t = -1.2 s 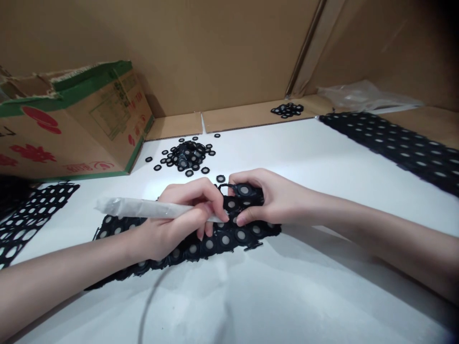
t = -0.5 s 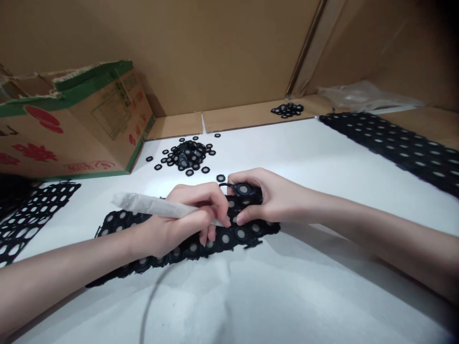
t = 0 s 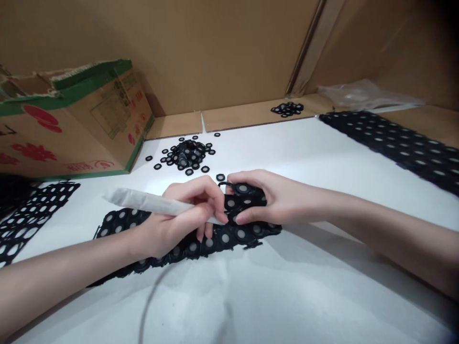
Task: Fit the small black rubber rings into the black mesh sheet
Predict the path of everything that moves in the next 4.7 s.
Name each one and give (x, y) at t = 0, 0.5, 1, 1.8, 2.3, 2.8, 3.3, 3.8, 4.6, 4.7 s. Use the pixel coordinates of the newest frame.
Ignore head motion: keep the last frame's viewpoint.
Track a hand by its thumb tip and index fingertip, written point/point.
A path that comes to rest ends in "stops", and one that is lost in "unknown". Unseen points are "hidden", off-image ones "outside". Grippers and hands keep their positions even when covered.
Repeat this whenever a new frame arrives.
white wrapped pen-like tool: (164, 205) (155, 215) (153, 224) (164, 223) (173, 218) (178, 218) (178, 217) (175, 214) (144, 179) (140, 176)
left hand: (211, 204)/(217, 212) (207, 200)/(220, 212) (217, 218)/(225, 232) (222, 233)/(234, 242) (222, 242)/(235, 238) (231, 236)/(235, 235) (227, 239)/(233, 243) (222, 239)/(231, 241) (198, 193)/(197, 189) (191, 187)/(190, 184)
right hand: (233, 221)/(235, 203) (240, 246)/(236, 205) (243, 245)/(234, 205) (243, 249)/(233, 211) (245, 247)/(234, 211) (246, 248)/(233, 212) (246, 248)/(233, 212) (245, 246)/(233, 212) (241, 241)/(226, 200) (233, 226)/(225, 200)

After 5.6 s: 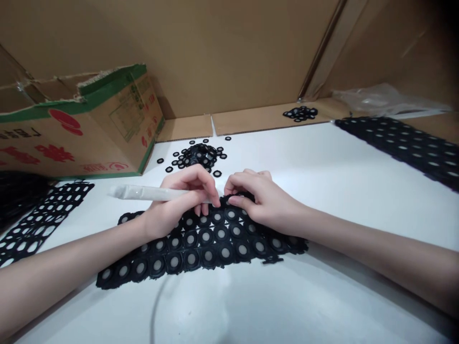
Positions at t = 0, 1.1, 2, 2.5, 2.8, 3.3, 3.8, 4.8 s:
white wrapped pen-like tool: (164, 195) (169, 211) (176, 197) (175, 194) (175, 195) (174, 194) (171, 195) (158, 226)
left hand: (210, 194)/(212, 195) (212, 202)/(221, 209) (213, 203)/(218, 207) (213, 202)/(216, 206) (211, 203)/(214, 209) (211, 203)/(214, 211) (211, 201)/(212, 206) (211, 217)/(214, 231)
right hand: (233, 199)/(231, 201) (232, 199)/(229, 201) (233, 199)/(230, 201) (232, 198)/(230, 202) (232, 198)/(230, 201) (231, 198)/(230, 202) (231, 199)/(230, 200) (235, 216)/(233, 200)

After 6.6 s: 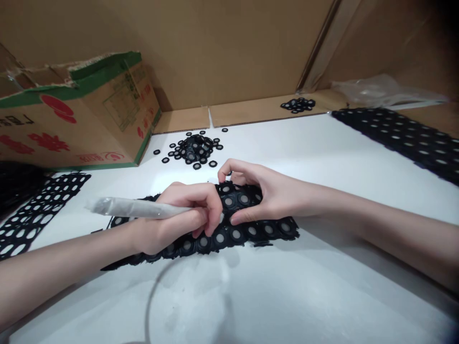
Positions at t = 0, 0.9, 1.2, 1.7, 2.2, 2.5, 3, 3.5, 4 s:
white wrapped pen-like tool: (153, 210) (162, 211) (160, 210) (145, 221) (142, 236) (153, 233) (160, 223) (145, 185) (157, 188)
left hand: (203, 218)/(209, 227) (207, 224)/(210, 234) (207, 223)/(211, 231) (205, 222)/(207, 235) (209, 237)/(210, 252) (210, 240)/(209, 257) (207, 243)/(209, 253) (196, 195)/(195, 199) (199, 191)/(201, 196)
right hand: (230, 226)/(222, 187) (231, 224)/(222, 190) (231, 225)/(221, 191) (235, 235)/(221, 192) (238, 237)/(222, 194) (240, 237)/(223, 196) (240, 240)/(223, 196) (241, 223)/(227, 184) (227, 189)/(227, 191)

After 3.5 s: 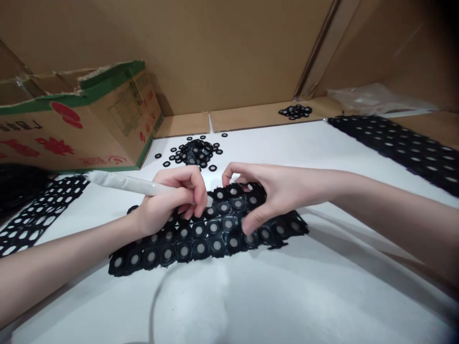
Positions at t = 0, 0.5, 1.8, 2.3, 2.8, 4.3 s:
white wrapped pen-like tool: (148, 188) (158, 191) (150, 202) (151, 210) (160, 212) (149, 232)
left hand: (196, 198)/(195, 202) (199, 195)/(201, 199) (199, 201)/(200, 213) (202, 209)/(204, 221) (204, 214)/(203, 228) (206, 233)/(204, 252)
right hand: (239, 226)/(226, 188) (226, 192)/(225, 195) (225, 208)/(223, 197) (226, 207)/(224, 201) (227, 208)/(226, 203) (233, 231)/(233, 208)

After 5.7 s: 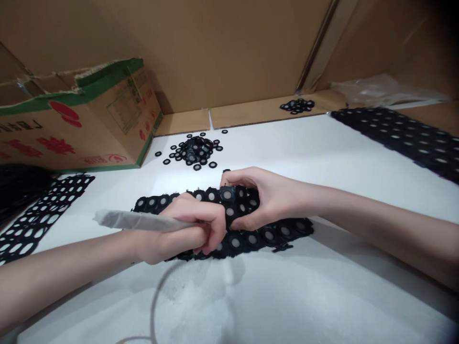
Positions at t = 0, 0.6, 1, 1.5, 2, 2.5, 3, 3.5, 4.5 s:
white wrapped pen-like tool: (158, 223) (150, 227) (138, 225) (141, 237) (155, 225) (160, 221) (158, 224) (142, 183) (154, 194)
left hand: (210, 235)/(206, 251) (207, 221)/(208, 240) (204, 228)/(203, 247) (205, 239)/(204, 256) (208, 240)/(205, 258) (204, 243)/(199, 257) (205, 245)/(200, 260) (194, 196)/(191, 201) (198, 192)/(200, 202)
right hand: (234, 228)/(235, 204) (236, 244)/(232, 203) (236, 244)/(231, 204) (237, 244)/(230, 203) (237, 242)/(229, 205) (237, 243)/(233, 209) (238, 243)/(234, 208) (230, 223)/(231, 199) (221, 191)/(221, 192)

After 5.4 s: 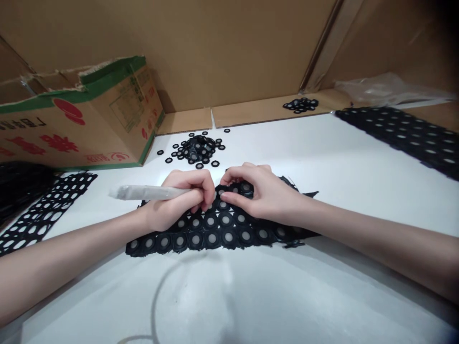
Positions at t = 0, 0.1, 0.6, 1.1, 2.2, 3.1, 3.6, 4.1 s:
white wrapped pen-like tool: (162, 193) (158, 193) (152, 204) (161, 202) (154, 207) (145, 227) (153, 217) (137, 235)
left hand: (202, 195)/(205, 206) (201, 194)/(203, 204) (199, 203)/(202, 217) (205, 207)/(203, 222) (202, 203)/(204, 218) (204, 221)/(203, 242) (205, 223)/(203, 241) (202, 217)/(205, 238)
right hand: (222, 196)/(222, 192) (220, 202)/(223, 192) (222, 203)/(228, 195) (223, 204)/(230, 199) (221, 211)/(228, 196) (228, 224)/(235, 200) (229, 222)/(233, 201) (227, 240)/(224, 200)

